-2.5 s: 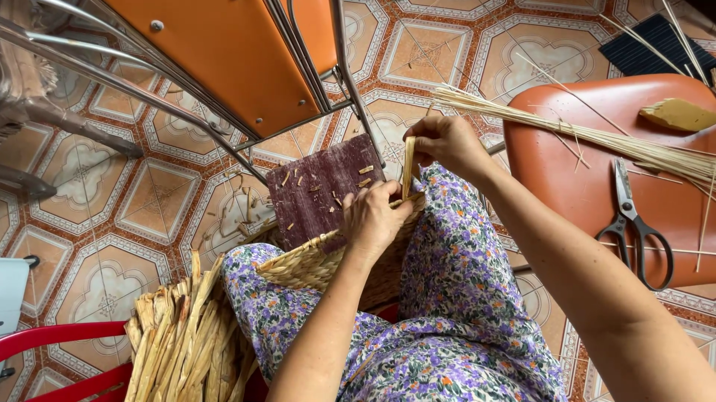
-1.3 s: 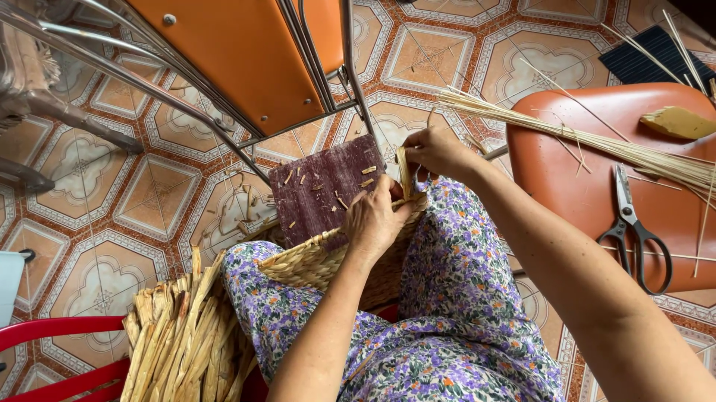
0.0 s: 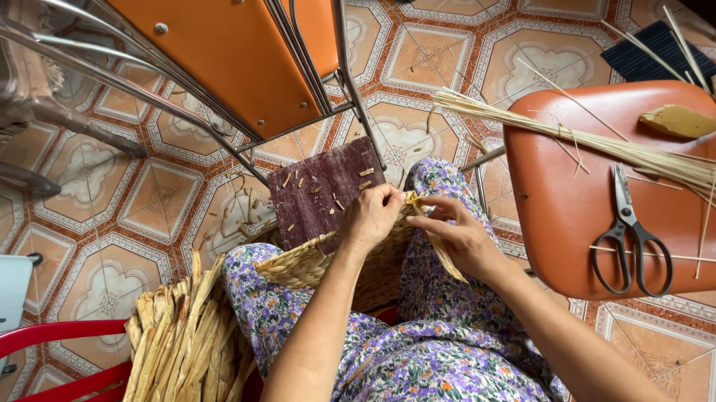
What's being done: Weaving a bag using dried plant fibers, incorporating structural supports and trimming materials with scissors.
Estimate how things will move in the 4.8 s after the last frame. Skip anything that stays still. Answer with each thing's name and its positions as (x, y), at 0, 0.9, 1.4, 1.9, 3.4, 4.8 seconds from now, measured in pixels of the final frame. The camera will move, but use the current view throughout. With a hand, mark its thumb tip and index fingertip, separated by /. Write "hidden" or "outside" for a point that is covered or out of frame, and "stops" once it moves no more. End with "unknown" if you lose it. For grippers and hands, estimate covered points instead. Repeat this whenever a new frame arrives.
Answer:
flat dried fiber strand: (437, 246) (411, 180) (408, 168) (405, 173) (403, 175) (417, 204)
left hand: (402, 192)/(399, 199) (406, 200)/(406, 198) (404, 196)/(400, 195) (409, 206)/(397, 197) (407, 197)/(396, 199) (404, 196)/(396, 198)
right hand: (436, 235)/(417, 223) (420, 172)/(424, 150) (411, 145)/(407, 137) (403, 158)/(400, 164) (407, 192)/(408, 200) (437, 215)/(423, 213)

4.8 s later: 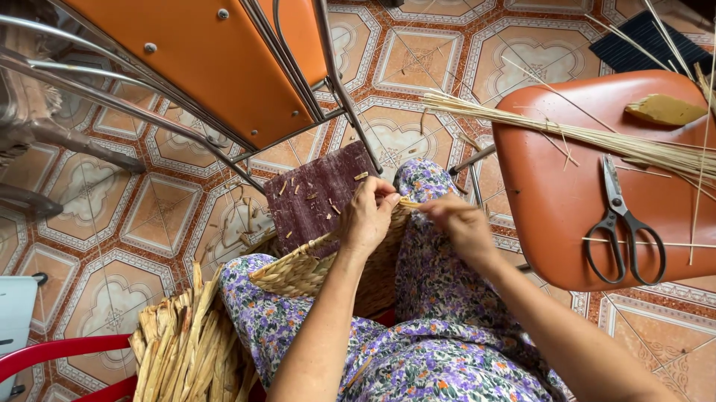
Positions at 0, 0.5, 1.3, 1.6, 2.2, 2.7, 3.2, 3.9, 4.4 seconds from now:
flat dried fiber strand: (412, 204) (410, 164) (395, 190) (398, 191) (403, 192) (407, 193) (415, 190) (420, 217) (410, 213)
right hand: (432, 214)/(418, 213) (408, 153)/(407, 142) (399, 184)/(391, 187) (402, 187)/(396, 191) (403, 193)/(397, 190) (402, 208)/(408, 201) (409, 214)/(416, 207) (441, 235)/(441, 237) (412, 225)/(404, 214)

